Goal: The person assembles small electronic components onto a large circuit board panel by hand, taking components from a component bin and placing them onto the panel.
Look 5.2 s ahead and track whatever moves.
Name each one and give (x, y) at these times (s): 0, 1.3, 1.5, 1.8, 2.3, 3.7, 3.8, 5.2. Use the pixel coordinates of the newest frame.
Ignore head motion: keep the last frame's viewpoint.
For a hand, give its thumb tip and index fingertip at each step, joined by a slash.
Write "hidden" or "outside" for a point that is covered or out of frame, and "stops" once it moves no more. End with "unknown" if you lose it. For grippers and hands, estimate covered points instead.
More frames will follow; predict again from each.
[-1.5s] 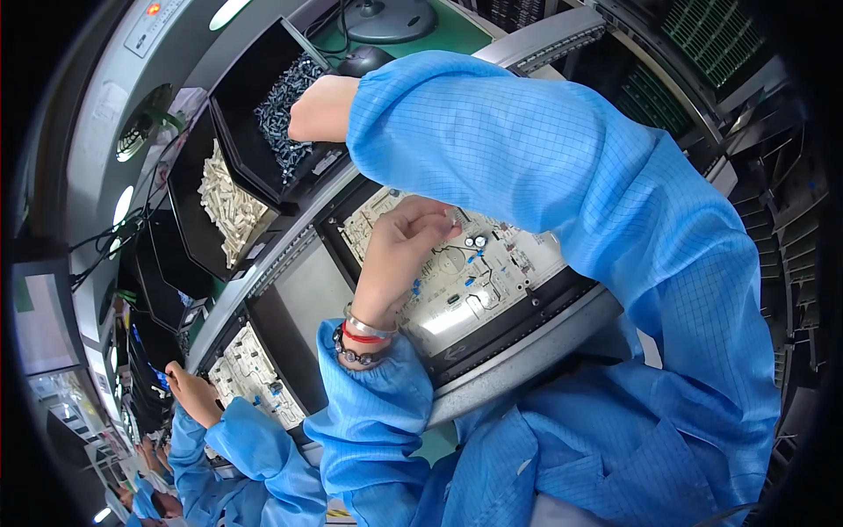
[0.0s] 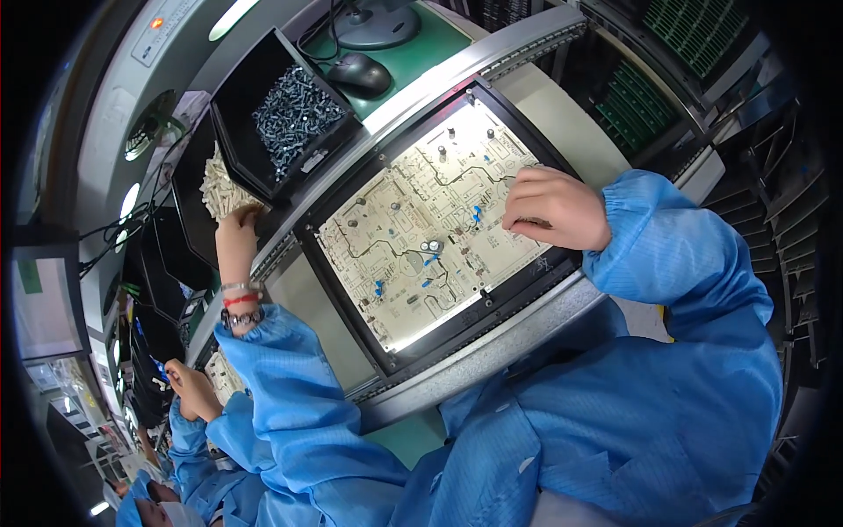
left hand: (250, 211)/(255, 208) (353, 145)/(364, 142) (392, 150)/(394, 143) (467, 155)/(464, 146) (489, 192)/(487, 149) (496, 421)/(461, 427) (495, 424)/(458, 432) outside
right hand: (517, 233)/(514, 226) (542, 139)/(532, 121) (536, 147)/(521, 139) (549, 137)/(532, 125) (556, 155)/(534, 132) (538, 212)/(498, 184) (539, 198)/(500, 174) (427, 301)/(401, 269)

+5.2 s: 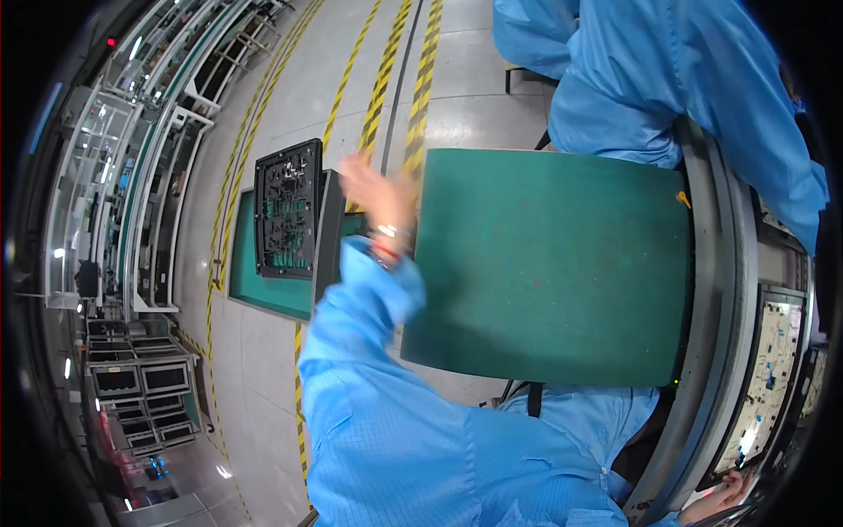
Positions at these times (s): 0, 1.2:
black plastic fixture cover: (287, 211) (315, 149)
left hand: (403, 182)/(371, 163) (298, 220)/(265, 190)
right hand: (744, 481)/(752, 470) (740, 448)/(753, 432)

